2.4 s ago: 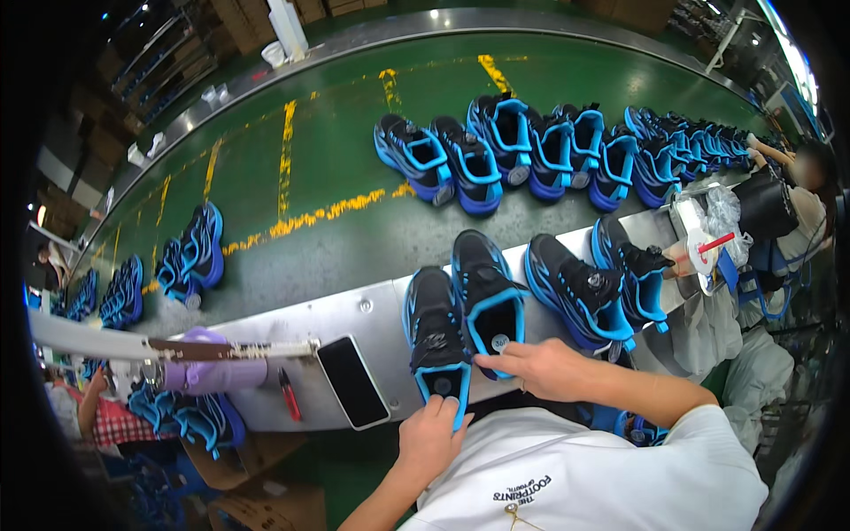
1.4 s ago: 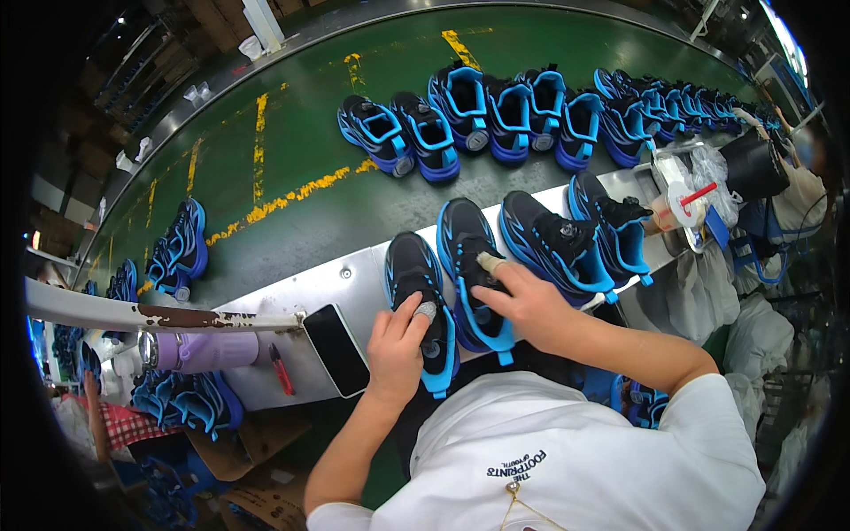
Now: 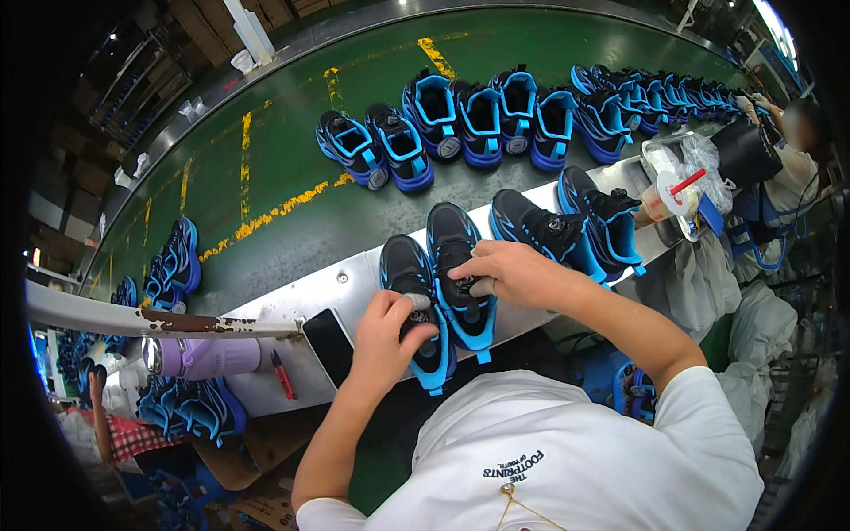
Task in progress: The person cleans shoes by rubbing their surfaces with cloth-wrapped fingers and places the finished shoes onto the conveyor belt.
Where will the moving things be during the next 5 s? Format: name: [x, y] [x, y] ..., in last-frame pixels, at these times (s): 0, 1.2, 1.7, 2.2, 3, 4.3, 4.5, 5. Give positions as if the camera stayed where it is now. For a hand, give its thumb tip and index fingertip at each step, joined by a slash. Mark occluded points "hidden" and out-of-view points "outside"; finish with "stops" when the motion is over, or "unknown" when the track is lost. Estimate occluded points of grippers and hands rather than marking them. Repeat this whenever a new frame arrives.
black and blue sneaker: [413, 308] [429, 289] [429, 289] [429, 289] [451, 285] [459, 277] [459, 266] [461, 253]
black and blue sneaker: [461, 276] [485, 232] [488, 228] [496, 221] [515, 215] stops
left hand: [424, 326]/[419, 306] [490, 297]/[502, 296] [492, 295]/[504, 290] [497, 289]/[509, 289] [475, 298]/[461, 282] [478, 292]/[474, 269] [457, 293]/[453, 284] [468, 298]/[478, 292]
right hand: [469, 292]/[464, 277] [492, 280]/[475, 264] [496, 279]/[479, 260] [494, 278]/[483, 256] [444, 234]/[435, 212] [431, 242]/[416, 223] [448, 228]/[433, 216] [482, 272]/[465, 260]

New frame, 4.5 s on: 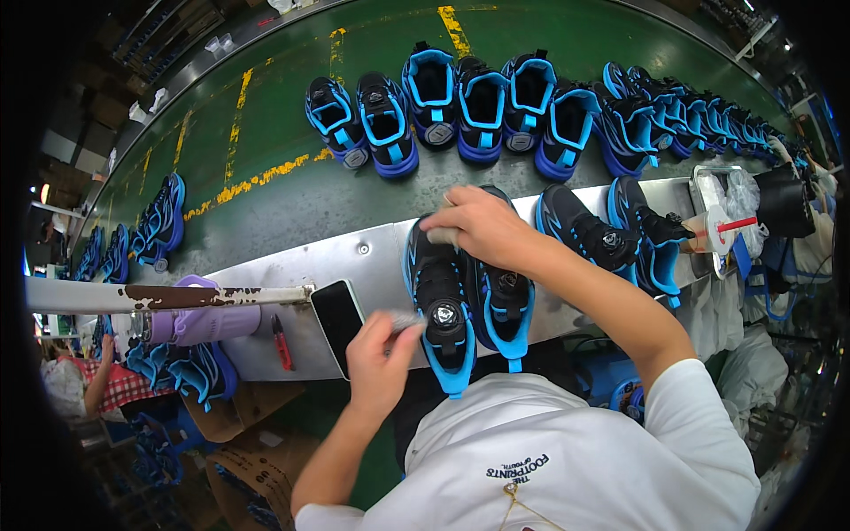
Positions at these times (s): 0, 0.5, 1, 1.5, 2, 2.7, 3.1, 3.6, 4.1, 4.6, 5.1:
black and blue sneaker: [440, 303] [445, 288] [448, 261] [419, 257] [433, 236] [255, 129] stops
black and blue sneaker: [502, 281] [502, 281] [502, 281] [498, 276] [512, 253] [292, 151] [290, 164] stops
black and blue sneaker: [430, 93] [430, 93] [430, 93] [430, 93] [434, 52] [508, 23] [477, 249] [506, 280] [503, 272] [512, 278] [519, 280]
black and blue sneaker: [481, 112] [481, 112] [481, 112] [481, 112] [479, 64] [603, 50] [533, 246] [569, 278] [575, 273] [588, 285] [608, 287]
left hand: [430, 336]/[430, 321] [444, 340]/[458, 333] [490, 345]/[491, 329] [502, 346]/[473, 311] [488, 331]/[467, 305] [386, 159]/[370, 135] [478, 290]/[447, 262] [467, 297]/[487, 273] [489, 293]/[500, 277] [499, 296]/[500, 279] [510, 292]/[502, 279]
right hand: [438, 251]/[423, 232] [465, 315]/[448, 297] [457, 301]/[454, 272] [344, 155]/[351, 115] [405, 129]/[421, 111] [502, 113]/[513, 110] [517, 342]/[505, 316] [549, 275]/[533, 247] [547, 296]/[534, 264] [550, 308]/[539, 272] [557, 295]/[546, 276]

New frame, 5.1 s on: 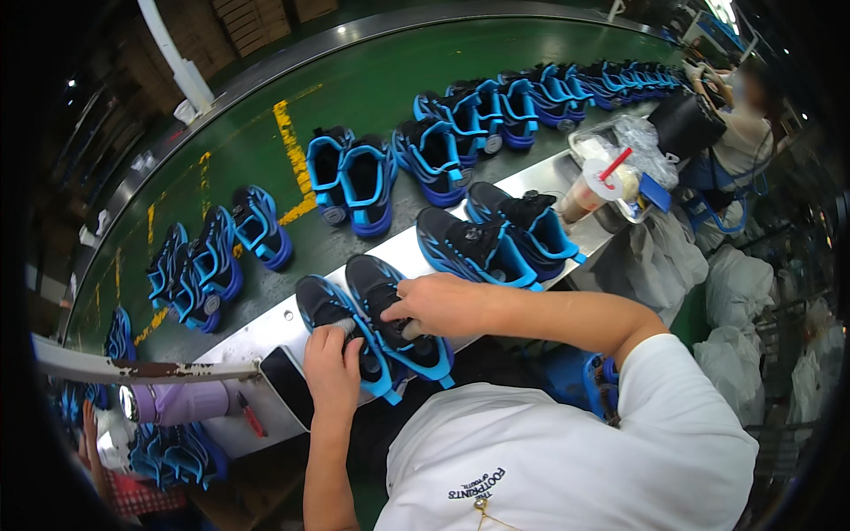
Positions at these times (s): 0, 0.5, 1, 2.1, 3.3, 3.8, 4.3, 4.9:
black and blue sneaker: [343, 332] [346, 333] [350, 329] [358, 317] [374, 307] [378, 305] [381, 299] [387, 294]
black and blue sneaker: [396, 316] [399, 314] [403, 311] [408, 294] [430, 291] [433, 286] [431, 278] [438, 269]
left hand: [363, 343]/[349, 334] [362, 345]/[349, 336] [364, 340]/[351, 322] [439, 331]/[451, 331] [392, 321]/[375, 303] [395, 322]/[382, 298] [396, 323]/[384, 297] [399, 333]/[415, 325]
right hand: [409, 333]/[395, 319] [414, 334]/[399, 315] [420, 328]/[409, 313] [435, 319]/[415, 304] [394, 269]/[383, 258] [400, 272]/[391, 267] [394, 275]/[381, 269] [407, 310]/[387, 297]

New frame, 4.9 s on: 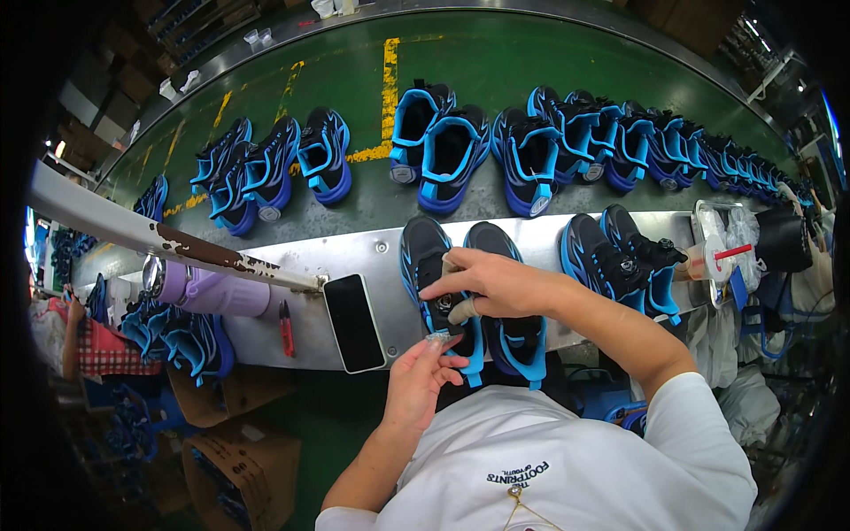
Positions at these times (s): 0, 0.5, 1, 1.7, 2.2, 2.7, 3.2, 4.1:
black and blue sneaker: [440, 295] [442, 287] [448, 278] [423, 205] [348, 125] [356, 133] stops
black and blue sneaker: [507, 305] [507, 305] [513, 290] [477, 247] [393, 137] [407, 133] stops
black and blue sneaker: [417, 130] [417, 130] [417, 130] [440, 65] [492, 82] [489, 261] [500, 272] [511, 269]
black and blue sneaker: [452, 159] [452, 159] [452, 159] [450, 101] [552, 101] [550, 253] [573, 265] [580, 242]
left hand: [433, 338]/[453, 335] [438, 336]/[456, 331] [509, 344]/[499, 341] [456, 288]/[443, 288] [379, 158]/[373, 152] [473, 284]/[459, 248] [471, 290]/[486, 267] [501, 298]/[510, 285]
right hand: [453, 320]/[438, 296] [452, 312]/[440, 292] [518, 179]/[515, 174] [445, 95]/[451, 102] [527, 118]/[526, 121] [541, 335]/[530, 312] [550, 281]/[535, 251] [554, 280]/[541, 259]

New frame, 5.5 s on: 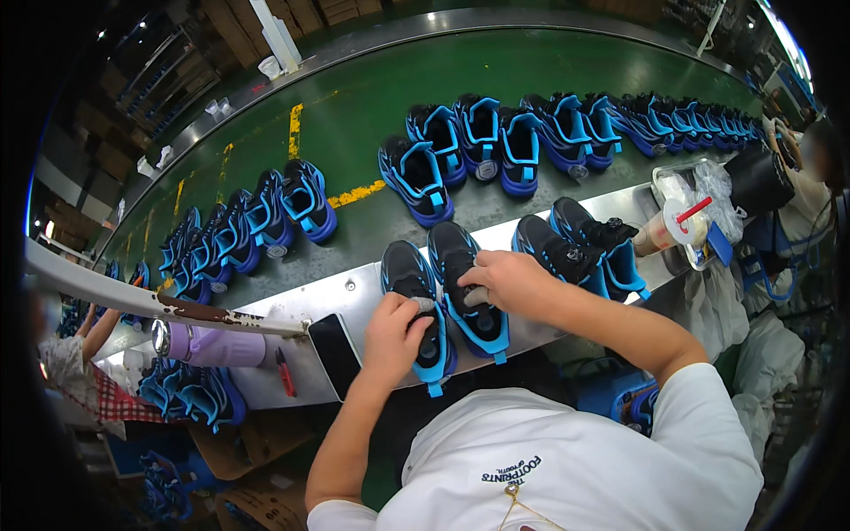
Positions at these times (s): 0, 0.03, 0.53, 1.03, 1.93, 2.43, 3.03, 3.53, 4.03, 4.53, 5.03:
black and blue sneaker: [414, 312] [414, 313] [424, 313] [429, 308] [438, 303] [438, 303] [438, 303] [438, 303] [463, 301] [466, 302] [472, 299]
black and blue sneaker: [467, 288] [467, 289] [477, 283] [484, 275] [484, 257] [504, 250] [512, 250] [520, 244] [536, 245] stops
left hand: [431, 320]/[419, 308] [428, 323]/[417, 310] [433, 319]/[420, 305] [440, 313]/[435, 300] [504, 306]/[515, 309] [516, 305]/[527, 304] [522, 304]/[534, 308] [531, 302]/[544, 309] [478, 306]/[469, 286] [487, 306]/[475, 286] [483, 304]/[470, 273]
right hand: [476, 305]/[458, 290] [478, 302]/[461, 287] [487, 302]/[488, 285] [493, 292]/[487, 275] [504, 291]/[487, 275] [517, 288]/[504, 278] [519, 292]/[509, 275] [523, 280]/[521, 263] [464, 250]/[457, 237] [458, 259]/[447, 243] [467, 254]/[450, 241]

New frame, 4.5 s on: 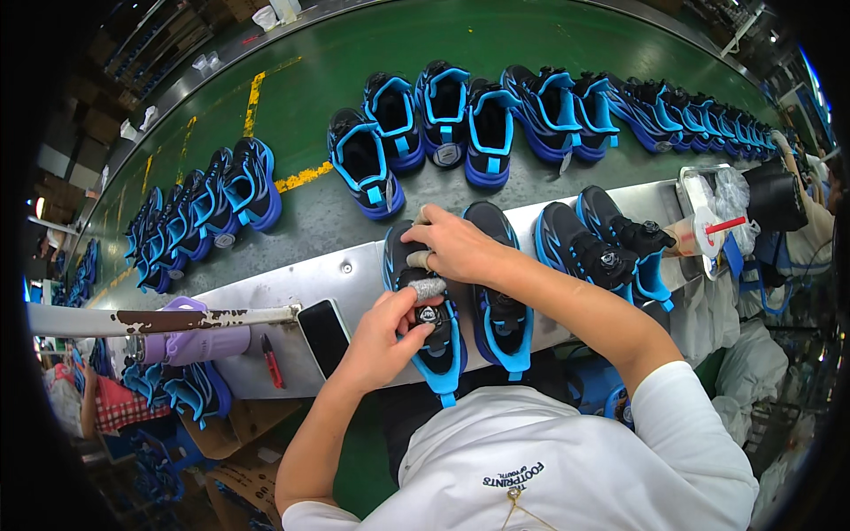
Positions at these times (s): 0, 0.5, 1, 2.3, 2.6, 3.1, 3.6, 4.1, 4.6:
black and blue sneaker: [424, 308] [430, 305] [437, 303] [445, 278] [436, 272] [272, 177] [297, 177] stops
black and blue sneaker: [499, 292] [499, 292] [499, 292] [522, 276] [518, 301] [326, 149] [337, 148] stops
black and blue sneaker: [365, 165] [365, 165] [365, 165] [365, 165] [351, 161] [440, 132] [453, 289] [465, 304] [467, 301]
black and blue sneaker: [394, 121] [394, 121] [394, 121] [394, 121] [382, 104] [450, 75] [489, 226] [511, 257] [519, 256]
left hand: [442, 329]/[430, 302] [440, 320]/[428, 280] [450, 326]/[443, 297] [535, 351]/[530, 327] [500, 323]/[491, 322] [322, 170]/[320, 185] [446, 315]/[438, 277] [453, 319]/[463, 293] [455, 326]/[472, 309]
right hand: [416, 259]/[406, 238] [427, 254]/[409, 235] [446, 260]/[436, 250] [405, 215]/[399, 172] [380, 175]/[376, 165] [485, 133]/[470, 132] [504, 329]/[485, 322] [506, 252]/[484, 230] [535, 277]/[511, 259]

